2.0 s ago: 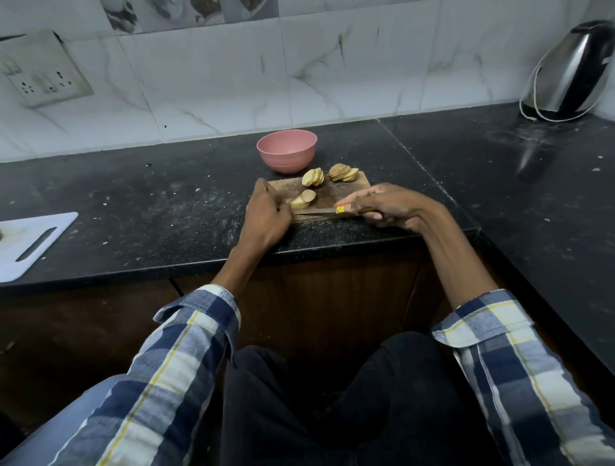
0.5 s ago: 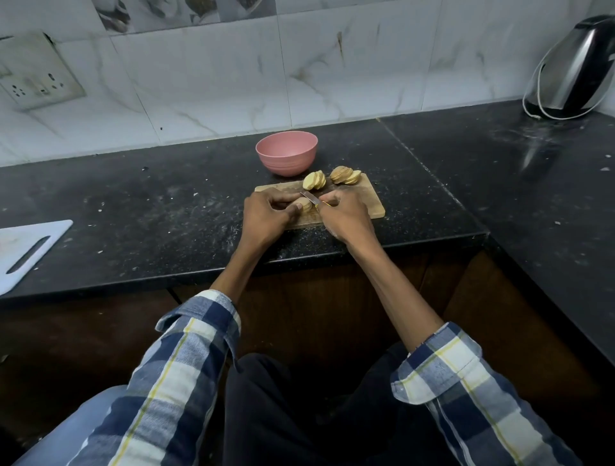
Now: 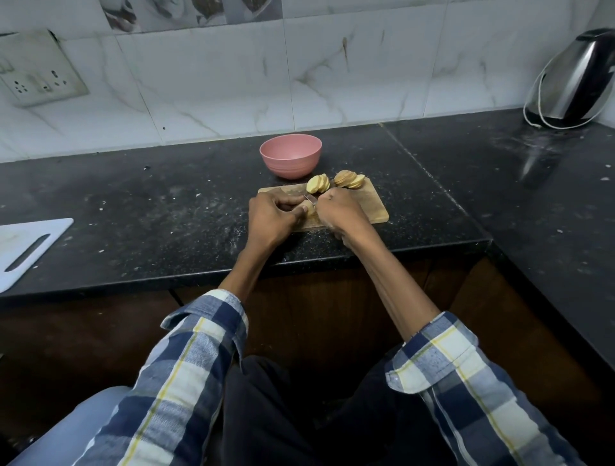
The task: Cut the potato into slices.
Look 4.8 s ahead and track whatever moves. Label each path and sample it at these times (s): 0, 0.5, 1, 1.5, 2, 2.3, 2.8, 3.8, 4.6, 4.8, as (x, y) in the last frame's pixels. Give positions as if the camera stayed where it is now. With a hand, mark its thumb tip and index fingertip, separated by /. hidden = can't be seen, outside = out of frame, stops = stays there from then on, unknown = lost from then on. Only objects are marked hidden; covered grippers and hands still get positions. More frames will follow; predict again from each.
small yellow-handled knife: (316, 201) (311, 204) (307, 207) hidden hidden hidden hidden hidden (326, 213) (342, 206)
left hand: (303, 208)/(300, 198) (304, 207)/(300, 198) (294, 212)/(298, 200) (293, 211)/(295, 198) (290, 211)/(294, 199) (291, 212)/(295, 198) (294, 212)/(297, 199) (293, 215)/(293, 209) (293, 211)/(295, 202) (296, 210)/(299, 199)
right hand: (317, 199)/(315, 211) (311, 205)/(308, 213) (308, 205)/(304, 215) (304, 208)/(302, 211) (301, 210)/(298, 212) (297, 212)/(296, 213) (305, 216)/(299, 214) (305, 216)/(298, 218) (331, 213)/(336, 219) (347, 204)/(348, 221)

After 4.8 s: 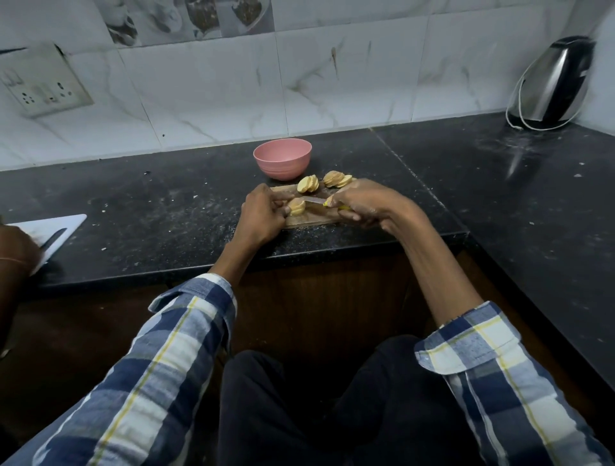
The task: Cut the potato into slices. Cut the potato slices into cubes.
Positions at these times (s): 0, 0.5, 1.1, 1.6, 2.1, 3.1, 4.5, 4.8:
small yellow-handled knife: (327, 203) (328, 168) (331, 172) (331, 174) (331, 173) (329, 175) (311, 194) (314, 196)
small potato chunk: (296, 206) (298, 204) (290, 197) (283, 185) (302, 182) (307, 180) (303, 183) (303, 183)
left hand: (286, 209)/(289, 198) (301, 207)/(301, 201) (294, 196)/(286, 197) (290, 186)/(276, 197) (293, 175)/(289, 188) (303, 178)/(306, 189) (286, 214)/(303, 207) (297, 210)/(298, 202)
right hand: (331, 201)/(333, 216) (326, 173)/(327, 169) (331, 175)/(332, 172) (329, 176)/(331, 172) (329, 177)/(331, 172) (327, 179)/(330, 173) (313, 198)/(313, 195) (318, 200)/(313, 188)

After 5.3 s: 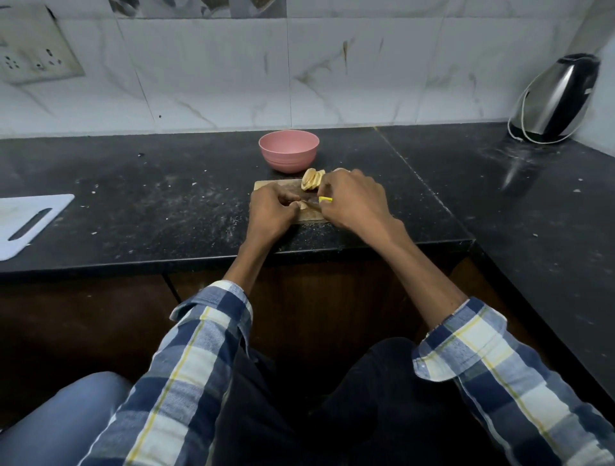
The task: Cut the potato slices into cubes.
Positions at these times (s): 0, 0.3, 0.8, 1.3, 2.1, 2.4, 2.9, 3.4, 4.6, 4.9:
small yellow-handled knife: (321, 199) (318, 200) (321, 200) (322, 201) (337, 214) (331, 208) (317, 208) (315, 205) (338, 196) (339, 204)
right hand: (323, 199)/(322, 190) (322, 197)/(319, 187) (322, 200)/(321, 194) (327, 205)/(325, 193) (340, 216)/(337, 205) (336, 205)/(335, 194) (319, 208)/(318, 201) (320, 206)/(319, 202) (341, 197)/(342, 185) (340, 205)/(343, 196)

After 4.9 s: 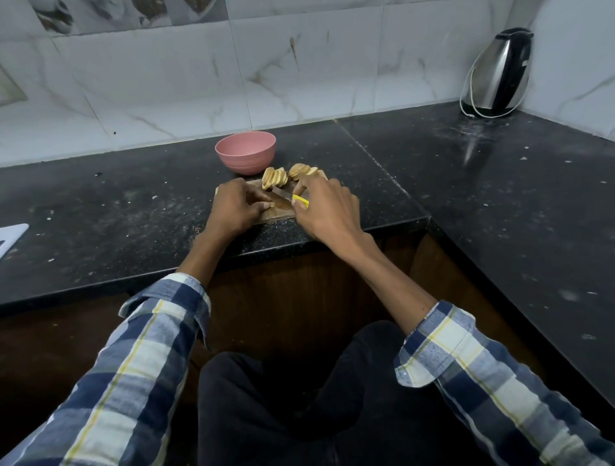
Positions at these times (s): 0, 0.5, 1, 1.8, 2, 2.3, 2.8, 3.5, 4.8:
small yellow-handled knife: (294, 199) (293, 204) (292, 205) (290, 206) (291, 205) (291, 202) (285, 205) (280, 206) (280, 206)
right hand: (295, 200)/(297, 190) (297, 204)/(297, 198) (293, 206)/(294, 200) (292, 205)/(292, 199) (293, 205)/(293, 198) (295, 202)/(294, 195) (290, 208)/(288, 199) (284, 211)/(282, 200) (284, 205)/(284, 199)

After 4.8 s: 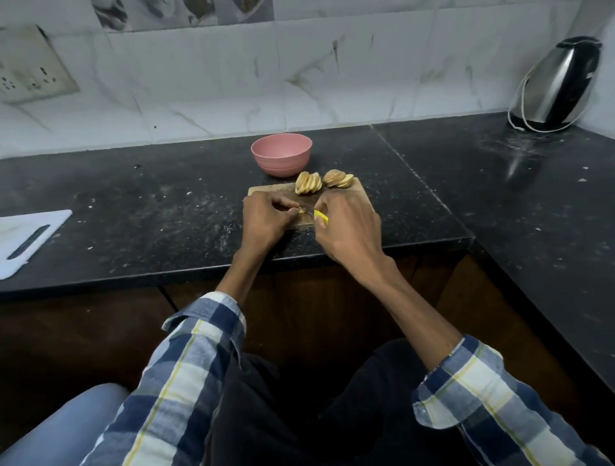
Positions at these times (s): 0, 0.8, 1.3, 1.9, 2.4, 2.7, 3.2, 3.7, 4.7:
small yellow-handled knife: (316, 213) (310, 209) (310, 217) (340, 171) (359, 175) (359, 175) (358, 176) (345, 158) (343, 165)
small potato slice: (301, 210) (299, 208) (302, 208) (305, 209) (351, 201) (348, 200) (350, 200) (343, 201) (343, 201)
left hand: (295, 210)/(297, 207) (292, 213)/(286, 201) (292, 214)/(289, 203) (301, 211)/(299, 201) (346, 200)/(348, 195) (334, 196)/(341, 188) (347, 204)/(345, 193) (307, 173)/(309, 174) (298, 182)/(296, 179)
right hand: (320, 213)/(321, 206) (313, 212)/(313, 202) (312, 221)/(313, 209) (339, 175)/(340, 168) (360, 178)/(360, 176) (361, 178)/(361, 175) (360, 178)/(360, 175) (347, 161)/(349, 154) (346, 170)/(346, 163)

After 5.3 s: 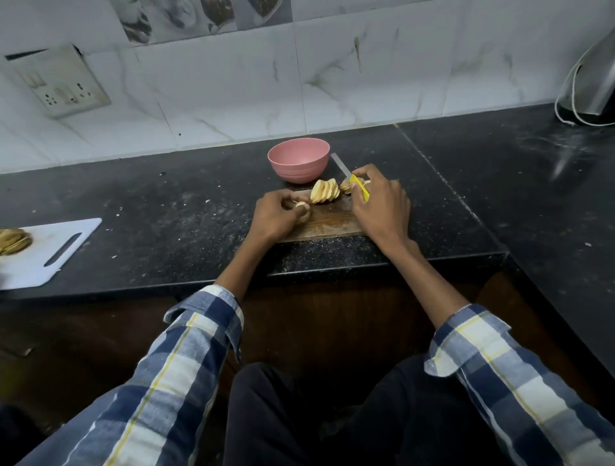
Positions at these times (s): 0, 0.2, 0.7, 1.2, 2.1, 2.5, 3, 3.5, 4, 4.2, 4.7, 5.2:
small yellow-handled knife: (354, 179) (338, 200) (320, 217) (312, 217) (309, 219) (309, 221) (311, 221) (307, 221) (306, 219) (308, 221) (328, 213) (341, 219)
pale potato slice: (303, 208) (304, 219) (303, 218) (303, 218) (301, 221) (304, 220) (303, 219) (302, 219) (301, 221) (302, 217) (304, 218) (308, 218)
left hand: (306, 207)/(307, 202) (296, 212)/(303, 203) (304, 223)/(299, 214) (301, 224)/(299, 217) (299, 226)/(297, 219) (299, 225)/(297, 217) (295, 223)/(294, 219) (294, 224)/(294, 223) (294, 224)/(295, 224) (296, 223)/(293, 225) (296, 221)/(298, 210) (313, 220)/(306, 218)
right hand: (356, 185)/(356, 175) (341, 202)/(341, 192) (324, 217)/(322, 207) (316, 216)/(315, 210) (311, 221)/(311, 210) (311, 224)/(312, 213) (314, 222)/(313, 208) (309, 224)/(309, 212) (309, 221)/(308, 209) (312, 224)/(312, 212) (331, 213)/(332, 200) (344, 219)/(345, 210)

